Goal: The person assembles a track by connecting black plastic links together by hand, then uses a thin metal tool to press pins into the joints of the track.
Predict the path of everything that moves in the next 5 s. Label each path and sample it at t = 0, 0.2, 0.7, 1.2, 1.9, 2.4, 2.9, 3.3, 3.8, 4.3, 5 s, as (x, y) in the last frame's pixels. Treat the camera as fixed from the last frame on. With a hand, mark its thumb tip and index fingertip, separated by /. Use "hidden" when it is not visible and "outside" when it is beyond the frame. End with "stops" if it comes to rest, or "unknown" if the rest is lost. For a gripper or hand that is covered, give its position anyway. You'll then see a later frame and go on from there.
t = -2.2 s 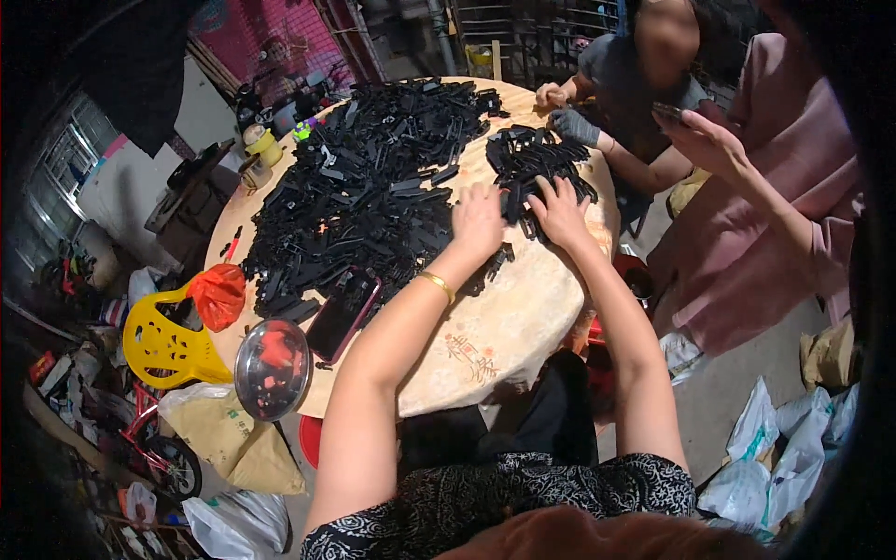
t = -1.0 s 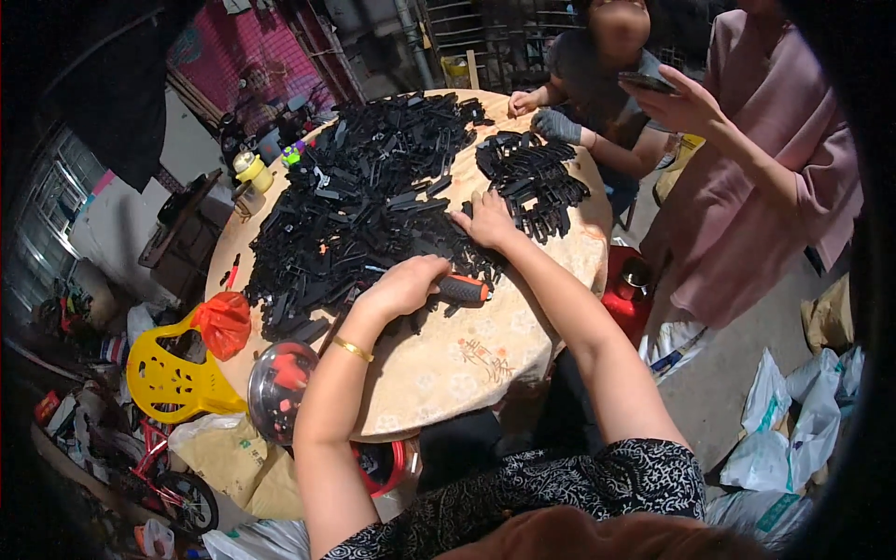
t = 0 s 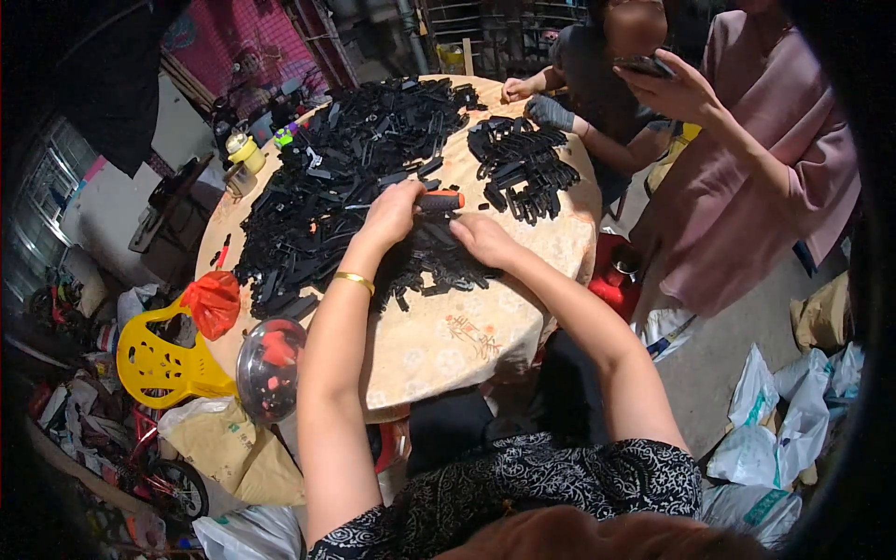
screwdriver with orange and black handle: (431, 202) (439, 206) (473, 241) (531, 228) (541, 235) stops
black plastic link: hidden hidden hidden (424, 185) (426, 168) (457, 276) (467, 298) (477, 298) (497, 308) (449, 312) (457, 321)
pile of small black plastic clips: (445, 260) (450, 255) (450, 255) (450, 255) (450, 255) (450, 255) (450, 255) (450, 255) (453, 246) (454, 231) (444, 234)
left hand: (414, 208)/(421, 194) (418, 209)/(429, 195) (459, 236)/(471, 227) (436, 205)/(433, 197) (417, 181)/(417, 181) (448, 274)/(456, 253) (461, 289)/(471, 275) (469, 295)/(482, 279) (495, 291)/(511, 270) (456, 233)/(464, 213) (424, 222)/(441, 204)
right hand: (451, 226)/(458, 231) (479, 219)/(471, 214) (486, 223)/(478, 211) (543, 247)/(536, 217) (493, 235)/(494, 232) (482, 265)/(483, 252) (485, 291)/(476, 276) (481, 323)/(479, 288) (507, 324)/(512, 315) (457, 318)/(461, 310) (496, 234)/(493, 230)

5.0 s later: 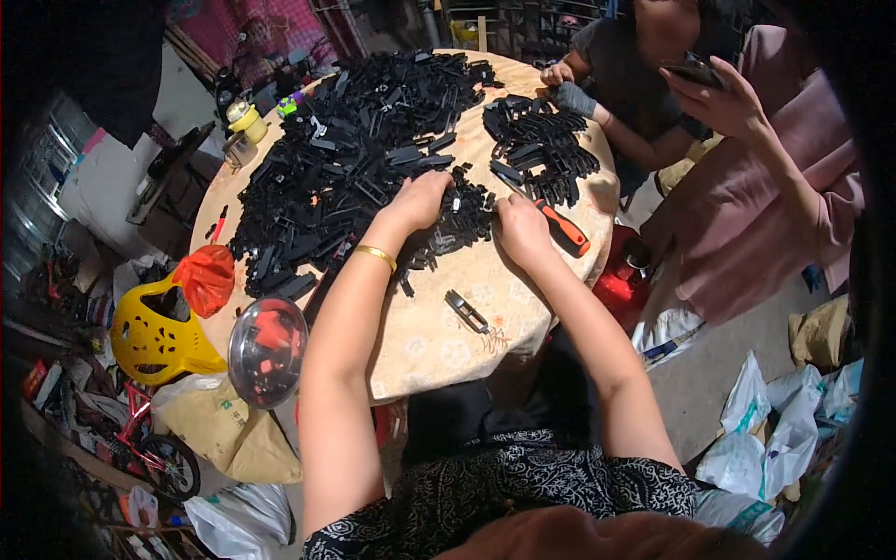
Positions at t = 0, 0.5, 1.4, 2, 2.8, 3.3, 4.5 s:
black plastic link: hidden (434, 161) (468, 273) (473, 293) (478, 287) (474, 308) (476, 308)
left hand: (430, 201)/(450, 183) (429, 209)/(424, 184) (466, 273)/(471, 251) (468, 275)/(478, 258) (475, 270)/(482, 253) (457, 309)/(462, 280) (405, 193)/(414, 195)
right hand: (506, 218)/(504, 214) (499, 215)/(498, 207) (492, 276)/(488, 258) (487, 280)/(483, 266) (484, 308)/(484, 271) (480, 312)/(482, 297) (501, 231)/(504, 223)

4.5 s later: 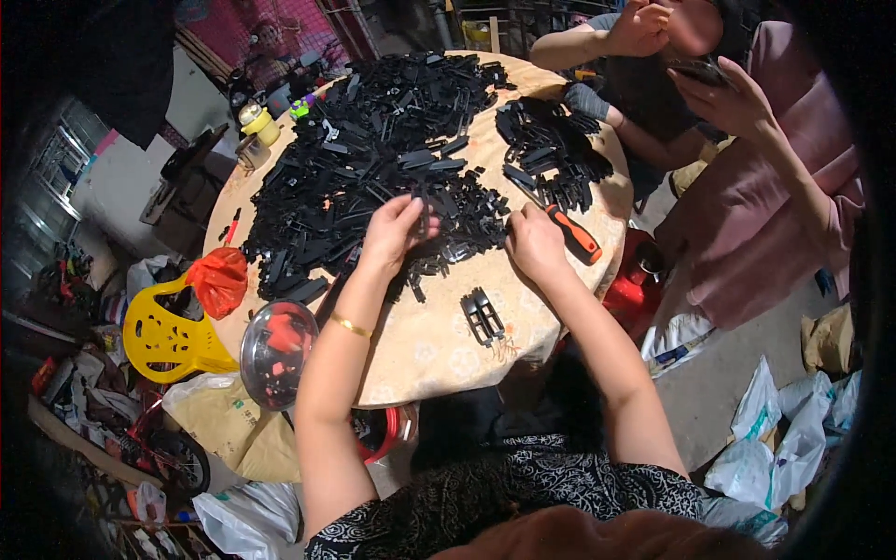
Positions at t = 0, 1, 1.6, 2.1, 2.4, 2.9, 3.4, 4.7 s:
black plastic link: (421, 217) (469, 270) (465, 274) (499, 300) (502, 308) stops
black plastic link: hidden hidden hidden hidden hidden (433, 238) (465, 267) (471, 273)
left hand: (417, 197)/(426, 199) (466, 256)/(479, 248) (460, 253)/(472, 240) (391, 201)/(398, 180) (378, 196)/(381, 189) (419, 228)/(435, 208) (467, 260)/(464, 239) (459, 256)/(473, 242)
right hand: (514, 235)/(518, 227) (482, 251)/(477, 224) (468, 284)/(463, 245) (509, 295)/(499, 261) (506, 273)/(500, 261) (512, 235)/(516, 227) (485, 262)/(485, 254) (471, 283)/(464, 246)

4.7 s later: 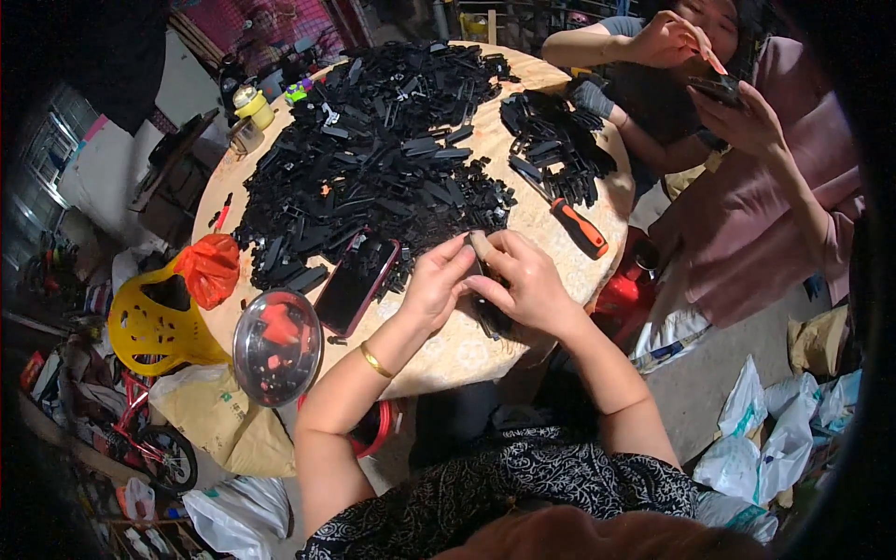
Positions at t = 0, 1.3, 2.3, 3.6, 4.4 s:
black plastic link: (476, 263) (526, 291) (526, 291) hidden (520, 291)
black plastic link: hidden hidden (458, 228) (487, 239) (533, 289)
left hand: (469, 246)/(482, 232) (350, 218)/(346, 209) (442, 223)/(459, 218) (464, 234)/(474, 216) (442, 301)/(435, 296)
right hand: (482, 273)/(477, 236) (522, 202)/(517, 199) (495, 218)/(489, 207) (499, 252)/(499, 221) (515, 322)/(527, 268)

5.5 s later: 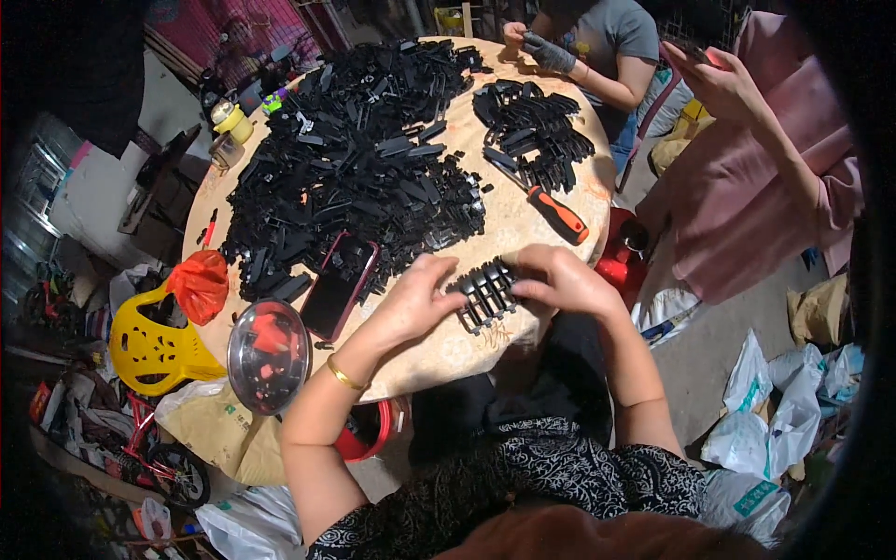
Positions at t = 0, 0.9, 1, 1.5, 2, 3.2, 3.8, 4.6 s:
black plastic link: hidden (363, 163) (357, 172) (451, 220) (433, 230) (431, 242) (522, 248) (523, 270)
left hand: (459, 302)/(454, 261) (363, 164)/(361, 159) (359, 170)/(359, 161) (435, 227)/(436, 216) (421, 221)/(434, 222) (424, 226)/(434, 211) (376, 221)/(380, 191) (364, 200)/(360, 188)
right hand: (520, 287)/(510, 256) (478, 181)/(479, 174) (477, 178)/(476, 166) (456, 203)/(444, 192) (446, 217)/(439, 208) (439, 237)/(430, 219) (530, 253)/(523, 231) (488, 172)/(485, 173)

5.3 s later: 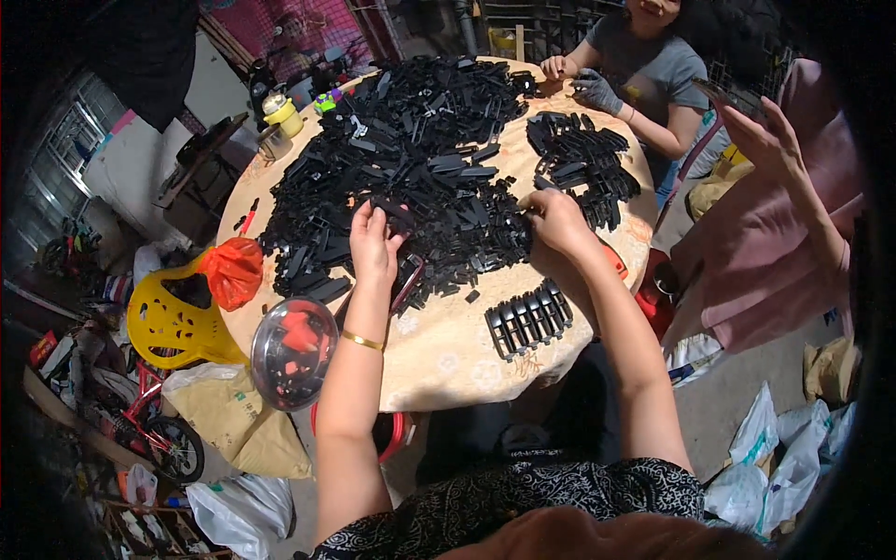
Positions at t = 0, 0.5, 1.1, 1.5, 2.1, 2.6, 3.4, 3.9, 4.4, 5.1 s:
black plastic link: (393, 214) (395, 206) (462, 230) (465, 252) (473, 266) (571, 265) (568, 300) (568, 300) hidden hidden
black plastic link: hidden hidden hidden hidden hidden hidden (382, 220) (470, 233) (489, 265) (484, 270)
left hand: (380, 208)/(379, 197) (405, 208)/(396, 184) (458, 230)/(459, 209) (451, 231)/(466, 216) (464, 244)/(475, 227) (399, 216)/(383, 190) (391, 227)/(381, 211) (468, 246)/(473, 222) (479, 253)/(496, 236) (477, 257)/(484, 242)
right hand: (535, 214)/(528, 207) (509, 221)/(505, 210) (480, 240)/(481, 232) (491, 218)/(492, 209) (481, 262)/(472, 240) (576, 275)/(573, 252) (526, 224)/(525, 218) (511, 233)/(511, 227) (507, 246)/(511, 239) (500, 268)/(491, 248)

